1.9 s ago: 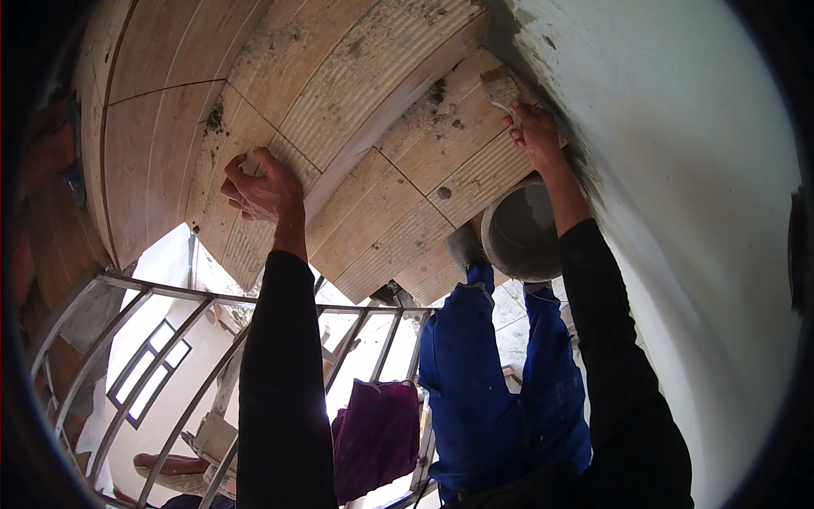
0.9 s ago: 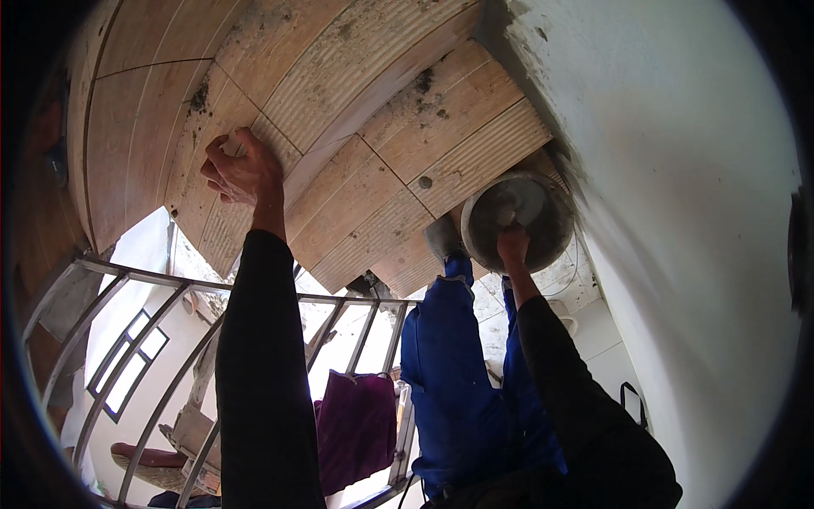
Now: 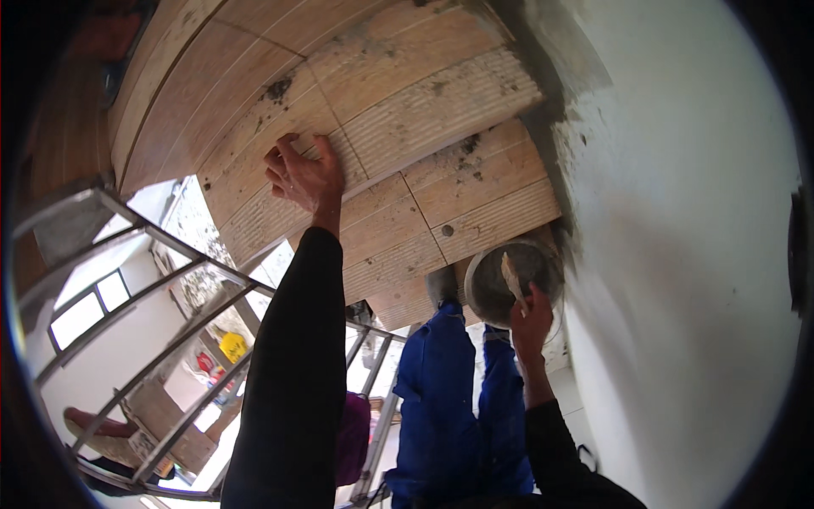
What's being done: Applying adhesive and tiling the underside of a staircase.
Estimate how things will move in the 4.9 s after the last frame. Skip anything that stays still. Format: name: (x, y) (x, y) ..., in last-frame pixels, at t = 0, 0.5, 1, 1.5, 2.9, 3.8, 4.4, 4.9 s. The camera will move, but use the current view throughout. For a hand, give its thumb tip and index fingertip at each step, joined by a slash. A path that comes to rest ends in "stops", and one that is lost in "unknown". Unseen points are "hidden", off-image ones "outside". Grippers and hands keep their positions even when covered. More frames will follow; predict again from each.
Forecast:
wooden-handled paintbrush: (514, 282) (511, 138) (420, 121) (468, 104) (501, 76) outside (343, 66) (459, 36)
right hand: (523, 299)/(528, 285) (534, 143)/(524, 137) (402, 125)/(399, 112) (446, 107)/(445, 94) (502, 102)/(484, 76) (427, 9)/outside (337, 73)/(327, 63) (456, 39)/(451, 32)

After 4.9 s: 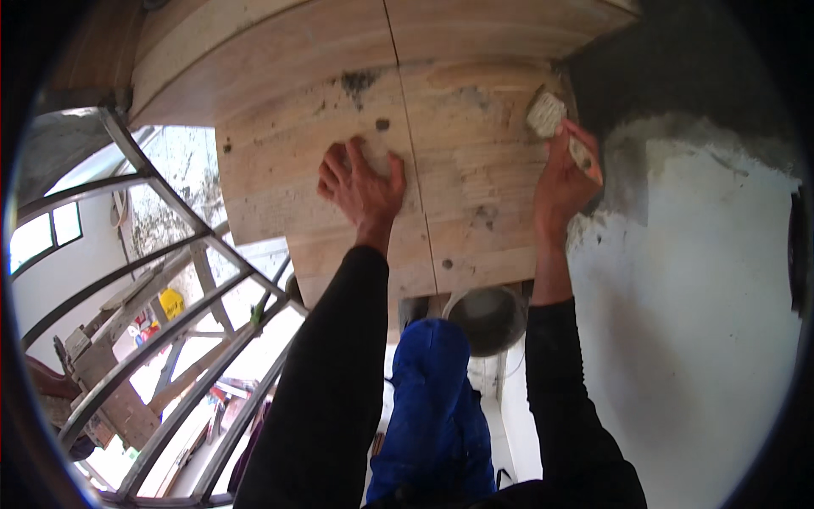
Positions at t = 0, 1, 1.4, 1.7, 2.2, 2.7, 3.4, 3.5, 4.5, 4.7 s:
wooden-handled paintbrush: (557, 129) (487, 311) (483, 320) (474, 320) (510, 304) (572, 113) (567, 94) (565, 91) (564, 87) (569, 106)
right hand: (554, 131)/(552, 122) (484, 307)/(485, 304) (484, 318)/(483, 314) (475, 316)/(471, 314) (518, 313)/(516, 307) (576, 118)/(576, 110) (570, 102)/(570, 95) (570, 101)/(570, 94) (570, 92)/(570, 86) (572, 111)/(573, 105)

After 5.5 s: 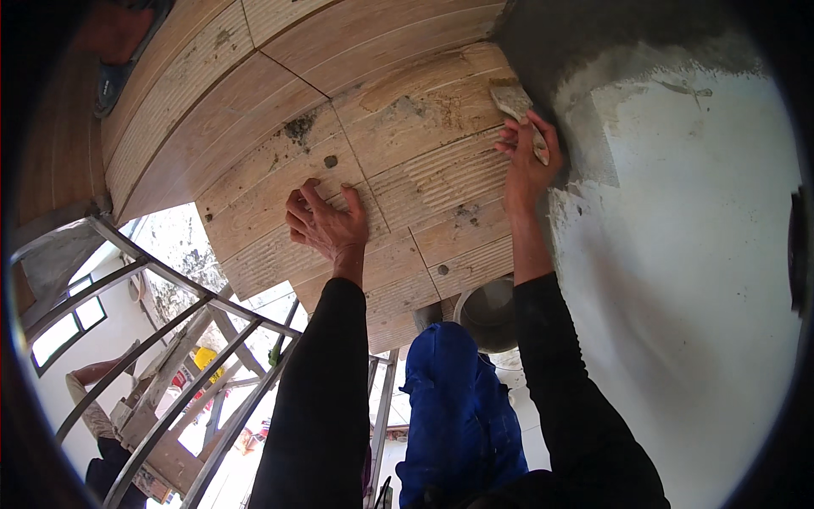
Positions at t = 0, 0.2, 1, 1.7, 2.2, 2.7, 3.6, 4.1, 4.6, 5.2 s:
wooden-handled paintbrush: (519, 109) (509, 76) (536, 153) (544, 283) (505, 310) (497, 316) (533, 160) (538, 150) stops
right hand: (526, 119)/(526, 111) (517, 82)/(516, 76) (543, 164)/(541, 155) (552, 294)/(552, 285) (497, 309)/(495, 306) (490, 316)/(489, 312) (543, 168)/(537, 156) (553, 159)/(546, 147) (548, 158)/(541, 146) (542, 161)/(536, 150)

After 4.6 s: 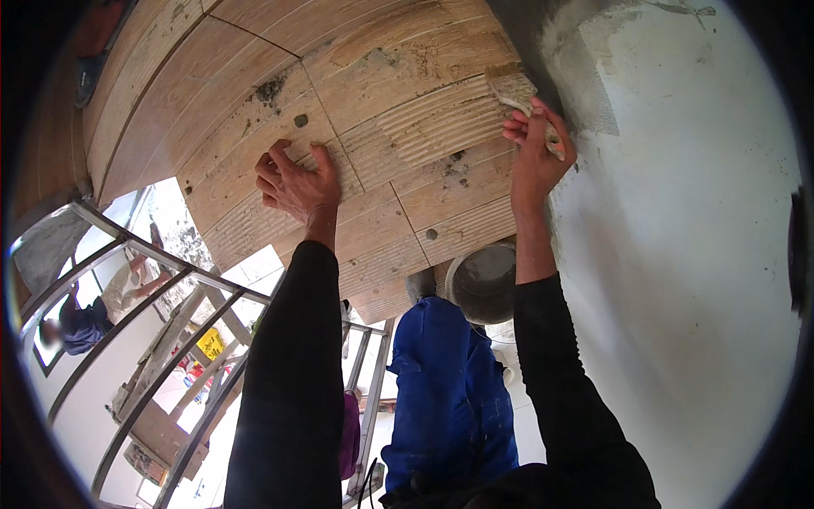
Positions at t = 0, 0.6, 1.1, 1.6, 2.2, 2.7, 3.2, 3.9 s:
wooden-handled paintbrush: (521, 101) (522, 103) (519, 101) (524, 98) (524, 94) (539, 137) (534, 127) (422, 145)
right hand: (537, 110)/(529, 99) (529, 114)/(523, 102) (534, 111)/(529, 101) (529, 104)/(530, 94) (533, 108)/(532, 96) (546, 149)/(546, 138) (546, 145)/(544, 133) (430, 168)/(419, 144)

